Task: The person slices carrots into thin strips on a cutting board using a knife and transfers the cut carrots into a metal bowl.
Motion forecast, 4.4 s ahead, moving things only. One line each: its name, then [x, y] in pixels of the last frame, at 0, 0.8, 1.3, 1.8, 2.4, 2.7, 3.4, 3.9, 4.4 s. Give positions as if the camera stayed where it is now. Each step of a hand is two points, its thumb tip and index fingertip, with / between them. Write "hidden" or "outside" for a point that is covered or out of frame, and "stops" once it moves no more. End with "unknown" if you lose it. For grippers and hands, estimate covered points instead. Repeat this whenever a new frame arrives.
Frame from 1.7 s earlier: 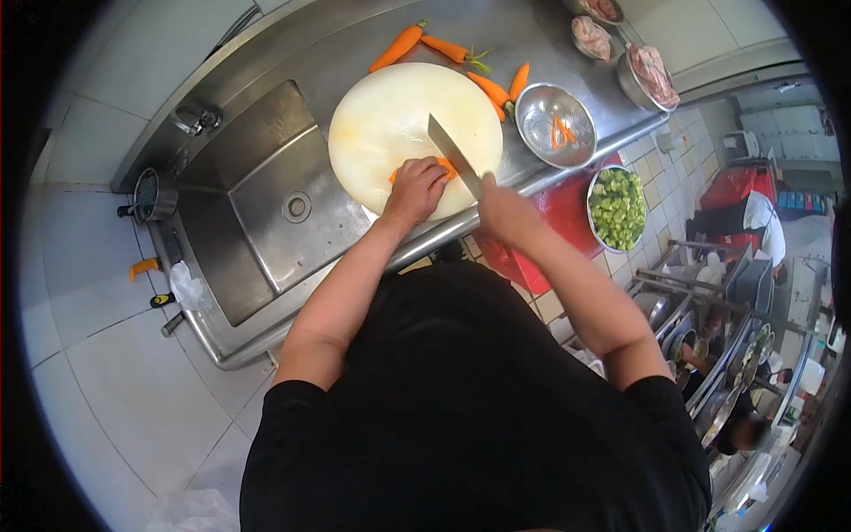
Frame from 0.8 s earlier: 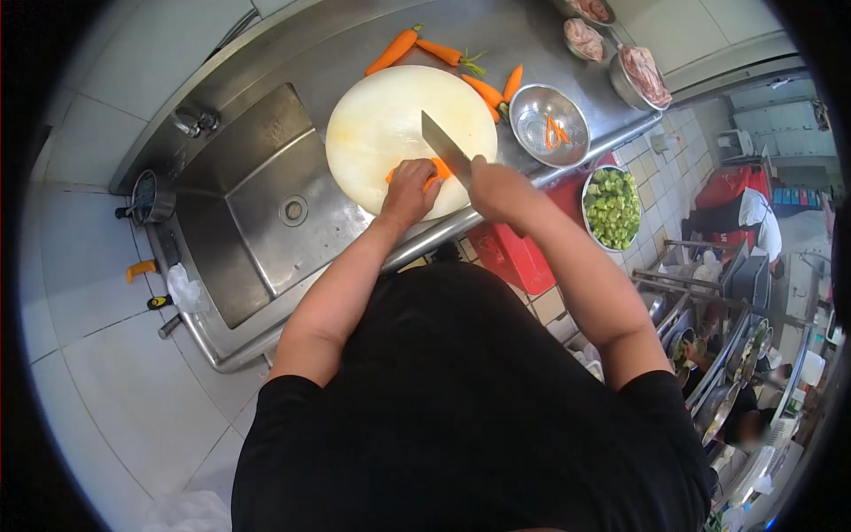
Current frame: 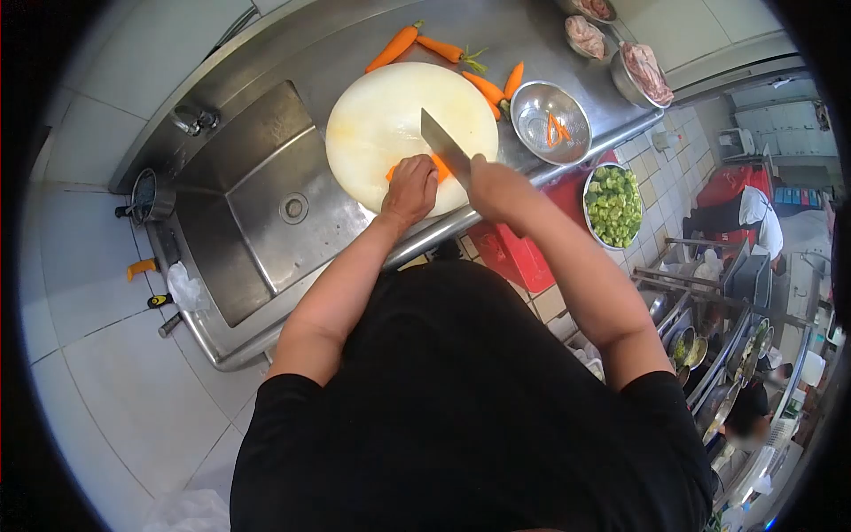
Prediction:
steel cleaver: [445, 146] [442, 146] [442, 148] [443, 154] [444, 170] [439, 159] [432, 145] [433, 150] [435, 160]
right hand: [482, 183]/[487, 179] [476, 188]/[480, 178] [477, 185]/[481, 175] [476, 194]/[480, 184] [473, 219]/[480, 207] [474, 198]/[479, 191] [468, 191]/[473, 180] [465, 195]/[470, 184] [468, 204]/[472, 194]

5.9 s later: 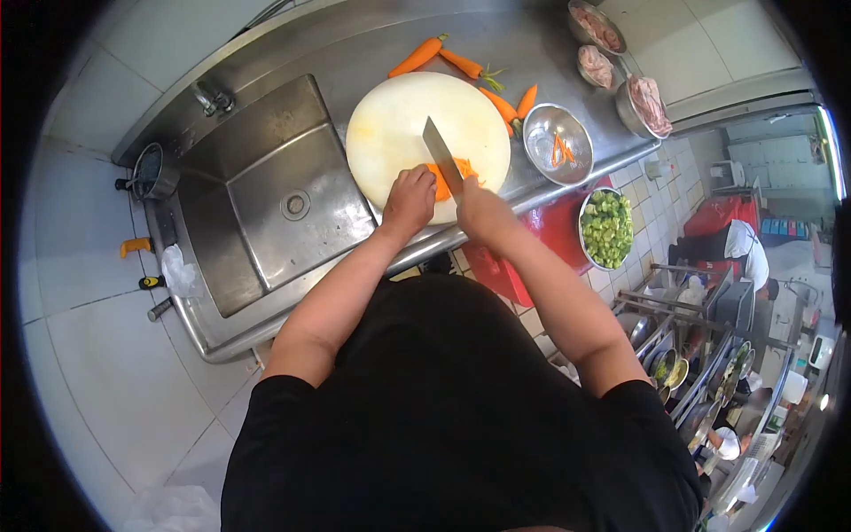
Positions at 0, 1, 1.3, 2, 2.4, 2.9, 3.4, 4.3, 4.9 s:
steel cleaver: [443, 156] [445, 164] [440, 148] [445, 179] [444, 178] [441, 164] [435, 150] [433, 149] [436, 165]
right hand: [470, 205]/[475, 195] [473, 211]/[477, 201] [465, 193]/[473, 183] [471, 231]/[477, 222] [469, 226]/[474, 217] [466, 212]/[472, 204] [465, 191]/[471, 186] [462, 183]/[466, 173] [464, 216]/[470, 205]

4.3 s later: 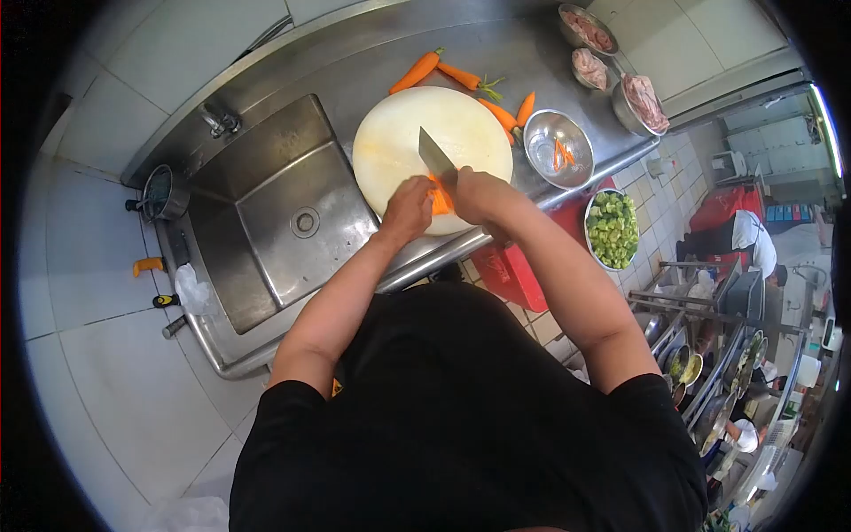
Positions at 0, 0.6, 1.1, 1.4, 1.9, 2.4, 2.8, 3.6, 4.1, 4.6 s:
steel cleaver: [437, 161] [441, 177] [437, 167] [439, 182] [435, 170] [439, 186] [439, 189] [438, 193] [437, 192] [427, 170]
left hand: [430, 196]/[434, 186] [421, 199]/[423, 191] [422, 199]/[424, 190] [422, 198]/[423, 191] [422, 196]/[423, 189] [421, 197]/[423, 191] stops
right hand: [467, 193]/[471, 183] [471, 225]/[476, 214] [464, 209]/[471, 200] [465, 229]/[470, 220] [464, 214]/[469, 204] [468, 232]/[473, 220] [468, 235]/[473, 224] [469, 241]/[474, 228] [466, 240]/[472, 230] [460, 216]/[466, 207]

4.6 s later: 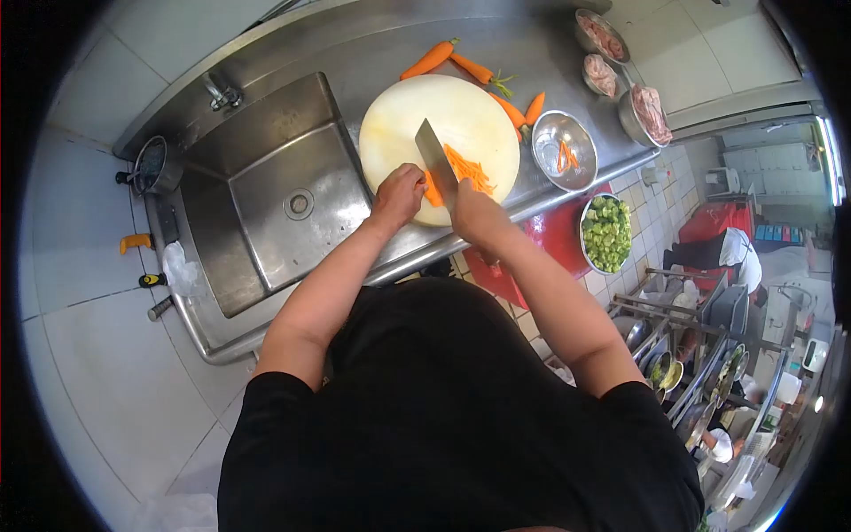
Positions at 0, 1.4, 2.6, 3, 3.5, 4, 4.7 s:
steel cleaver: [436, 160] [440, 186] [439, 188] [440, 190] [433, 172] stops
right hand: [467, 209]/[472, 201] [466, 237]/[473, 225] [467, 234]/[472, 228] [466, 241]/[471, 231] [459, 223]/[464, 213] [458, 232]/[465, 219] [460, 224]/[464, 213]

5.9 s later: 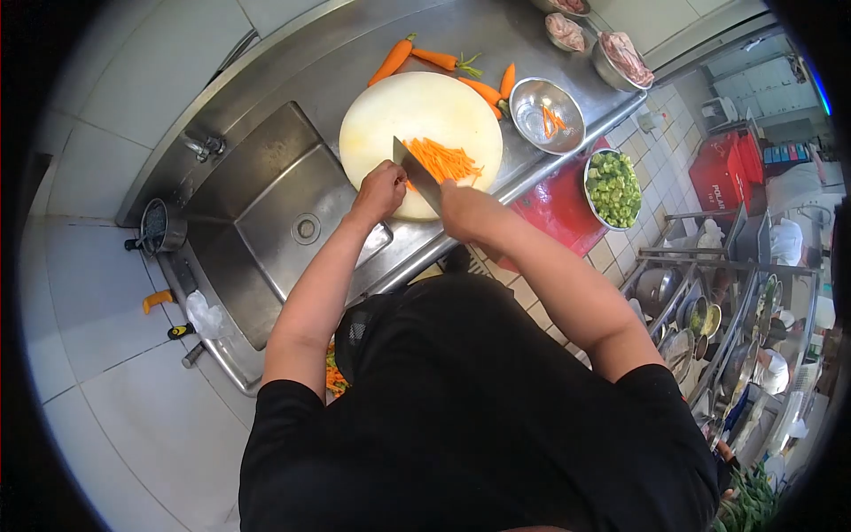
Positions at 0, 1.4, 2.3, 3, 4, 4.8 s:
steel cleaver: [418, 173] [493, 186] [447, 174] [570, 125] [575, 156] [505, 163]
bunch of cut carrot: [440, 161] [433, 172] [427, 154] [552, 94] [532, 119] [535, 126]
left hand: [402, 182]/[405, 179] [438, 154]/[417, 128] [445, 160]/[430, 142] [561, 102]/[551, 86] [576, 122]/[561, 93] [413, 190]/[419, 175]
right hand: [454, 211]/[456, 202] [536, 224]/[542, 220] [457, 203]/[457, 213] [567, 142]/[564, 153] [589, 170]/[587, 178] [539, 186]/[536, 194]

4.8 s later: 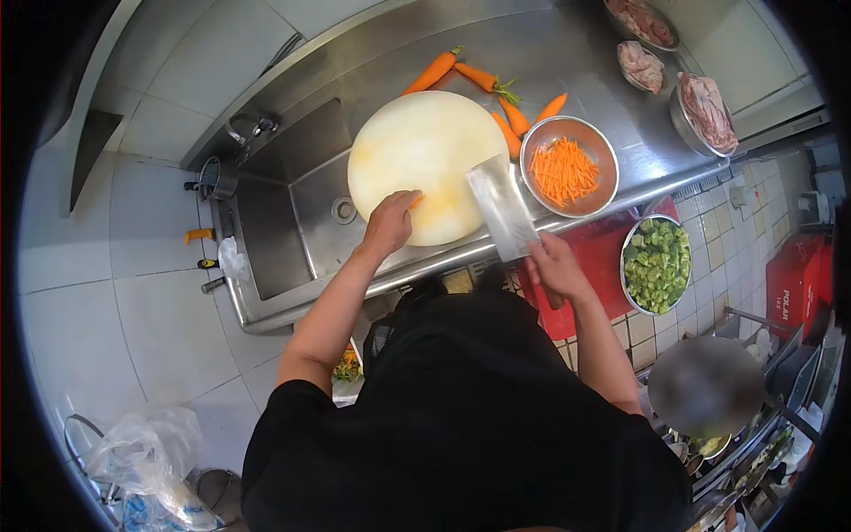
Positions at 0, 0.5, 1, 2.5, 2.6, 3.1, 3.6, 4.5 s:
steel cleaver: [501, 207] [441, 222] [521, 201] [516, 212] [487, 212] [454, 209] [453, 205] [472, 197]
whole carrot with short green stem: [515, 117] [515, 117] [515, 117] [433, 198] [430, 203] [433, 204] [436, 203] [410, 195]
left hand: [407, 211]/[419, 197] [412, 212]/[408, 195] [500, 165]/[502, 151] [444, 208]/[432, 185] [438, 215]/[429, 195] [437, 212]/[433, 189] [440, 213]/[437, 191] [415, 209]/[410, 176]
right hand: [532, 242]/[528, 249] [470, 245]/[469, 251] [539, 246]/[536, 249] [539, 268]/[544, 260] [515, 264]/[519, 251] [485, 268]/[491, 260] [488, 262]/[490, 256] [495, 246]/[504, 241]

